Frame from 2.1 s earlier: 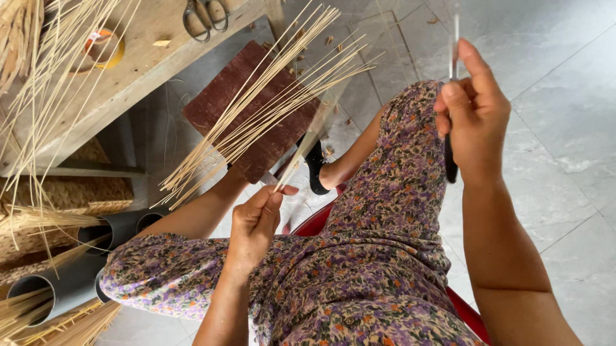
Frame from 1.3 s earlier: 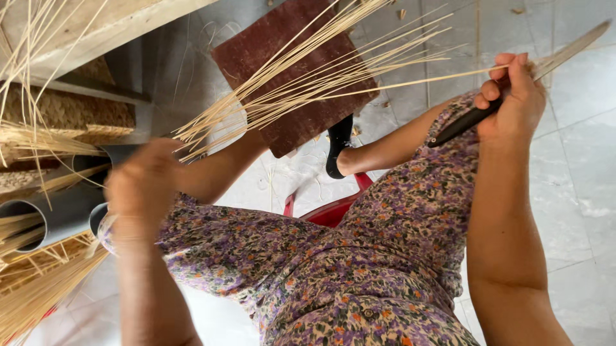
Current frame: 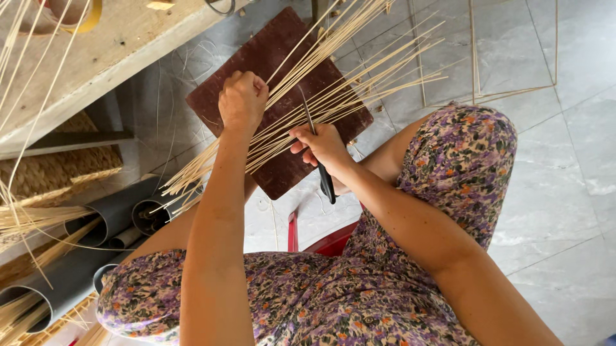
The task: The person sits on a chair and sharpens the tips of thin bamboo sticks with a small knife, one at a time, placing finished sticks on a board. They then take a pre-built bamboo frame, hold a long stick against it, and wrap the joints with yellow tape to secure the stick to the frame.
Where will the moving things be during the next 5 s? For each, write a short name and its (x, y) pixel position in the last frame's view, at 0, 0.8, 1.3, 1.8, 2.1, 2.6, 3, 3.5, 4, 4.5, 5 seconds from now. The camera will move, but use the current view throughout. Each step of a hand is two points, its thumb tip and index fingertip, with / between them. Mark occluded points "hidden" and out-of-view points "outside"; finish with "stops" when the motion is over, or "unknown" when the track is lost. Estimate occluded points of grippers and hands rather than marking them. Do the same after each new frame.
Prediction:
knife with black and red handle: (316, 144) (325, 128) (356, 102) (350, 107) (343, 116) (335, 123) stops
left hand: (268, 79)/(261, 81) (242, 60)/(243, 59) (281, 110)/(282, 106) (264, 116)/(262, 114) (271, 80)/(266, 74) (283, 61)/(276, 63) (270, 62)/(264, 60) (279, 76)/(272, 72) (262, 67)/(259, 69) (250, 68)/(249, 61) (279, 83)/(272, 81)
right hand: (295, 128)/(290, 133) (308, 112)/(300, 115) (341, 79)/(334, 79) (333, 80)/(327, 92) (326, 96)/(318, 98) (315, 105)/(310, 110) stops

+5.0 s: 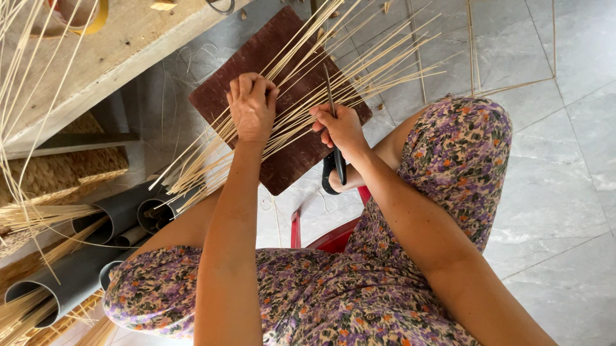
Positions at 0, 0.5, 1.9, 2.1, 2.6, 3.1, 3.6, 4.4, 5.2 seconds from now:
knife with black and red handle: (335, 123) (336, 121) (449, 68) (457, 64) (446, 65) (466, 62) (443, 138) (407, 194) (392, 218)
single thin bamboo stick: hidden (277, 67) (342, 101) (334, 98) (317, 98) (273, 117) (229, 261) (349, 197) (367, 177)
left hand: (280, 84)/(274, 82) (266, 80)/(263, 81) (217, 153)/(221, 153) (201, 153)/(201, 149) (148, 142)/(158, 136) (51, 185)/(50, 170) outside (353, 171)/(354, 152) (371, 184)/(366, 173)
right hand: (314, 107)/(309, 111) (317, 104)/(310, 108) (459, 38)/(449, 35) (468, 33)/(458, 29) (453, 28)/(445, 28) (472, 30)/(464, 25) (427, 118)/(428, 101) (423, 189)/(396, 130) (403, 212)/(377, 163)

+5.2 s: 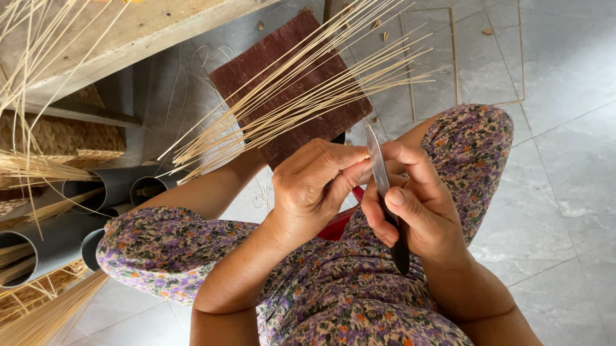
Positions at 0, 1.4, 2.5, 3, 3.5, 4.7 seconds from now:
knife with black and red handle: (387, 197) (398, 191) (394, 194) (390, 193) (386, 189) (380, 192)
left hand: (369, 166)/(367, 152) (367, 171)/(377, 151) (368, 170)/(374, 153) (363, 164)/(365, 146) (370, 166)/(369, 155) (363, 157)/(349, 156)
right hand: (398, 189)/(375, 148) (406, 182)/(385, 143) (406, 182)/(385, 150) (402, 179)/(379, 147) (395, 175)/(375, 148) (381, 183)/(371, 163)

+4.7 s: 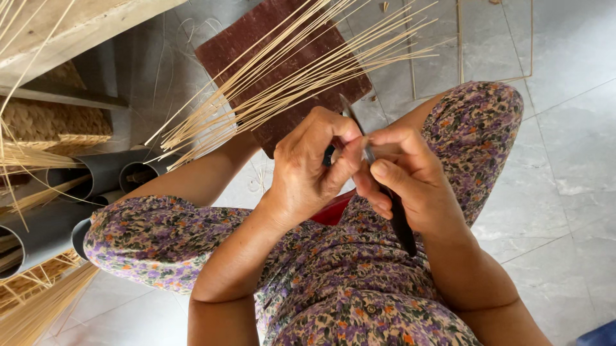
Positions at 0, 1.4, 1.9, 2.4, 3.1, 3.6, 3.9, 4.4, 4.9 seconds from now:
knife with black and red handle: (379, 175) (373, 172) (371, 159) (352, 144) (330, 128) (328, 126) (328, 126) (330, 139) (346, 118)
single thin bamboo stick: (365, 146) (283, 120) (349, 62) hidden hidden hidden hidden hidden hidden
left hand: (362, 139)/(348, 138) (266, 73)/(269, 73) outside (203, 171)/(203, 165) (256, 100)/(258, 94) (282, 90)/(282, 85) (281, 78)/(275, 82) (271, 70)/(273, 67) (287, 86)/(289, 86)
right hand: (381, 166)/(370, 145) (350, 163)/(339, 159) (348, 140)/(341, 145) unknown

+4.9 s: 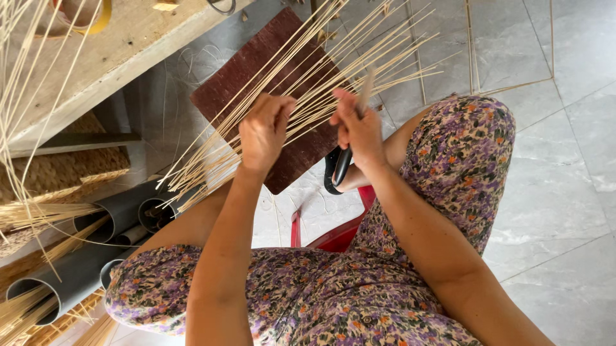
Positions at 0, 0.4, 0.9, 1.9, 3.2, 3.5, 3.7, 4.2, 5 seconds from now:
knife with black and red handle: (354, 127) (466, 82) (482, 72) (364, 135) (395, 16) (371, 28) (363, 35) outside (510, 75)
bundle of thin bamboo sticks: (296, 101) (296, 101) (296, 101) (310, 86) outside outside outside outside (466, 47)
single thin bamboo stick: (313, 98) (360, 90) (356, 91) hidden hidden hidden hidden hidden hidden
left hand: (290, 102)/(292, 102) (250, 144)/(251, 142) (222, 155)/(224, 152) (284, 146)/(227, 113) (348, 75)/(352, 72) (337, 66)/(343, 62) (334, 77)/(336, 81) (280, 164)/(283, 133) (278, 175)/(278, 145)
right hand: (342, 105)/(332, 103) (472, 47)/(454, 52) (492, 34)/(476, 39) (340, 115)/(334, 117) (361, 11)/(349, 10) (328, 18)/(321, 10) (325, 16)/(320, 6) outside (452, 67)/(467, 64)

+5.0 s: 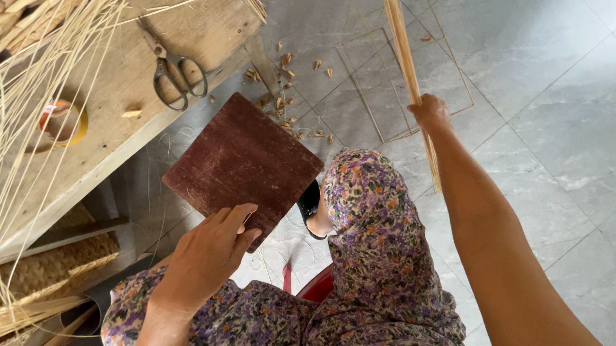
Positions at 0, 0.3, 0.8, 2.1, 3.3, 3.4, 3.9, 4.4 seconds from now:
knife with black and red handle: (449, 105) (451, 122) (355, 40) (123, 111) stops
bundle of thin bamboo sticks: (412, 86) (417, 68) hidden (404, 38) (117, 77) (119, 67) (222, 15) (214, 22)
roll of yellow tape: (64, 123) (64, 123) (64, 123) (64, 123) (64, 123) (64, 123) (101, 115) (79, 121)
left hand: (257, 232)/(254, 204) (282, 213)/(275, 192) (306, 149)/(291, 132) (114, 140)/(93, 122) (163, 52)/(192, 51) (184, 65)/(185, 55) (146, 124)/(132, 119) (60, 120)/(76, 119)
right hand: (405, 104)/(418, 99) (420, 67)/(433, 61) (331, 4)/(316, 16) (413, 92)/(444, 83) (269, 74)/(272, 72) (263, 54)/(271, 51) (248, 17)/(253, 8) (256, 31)/outside

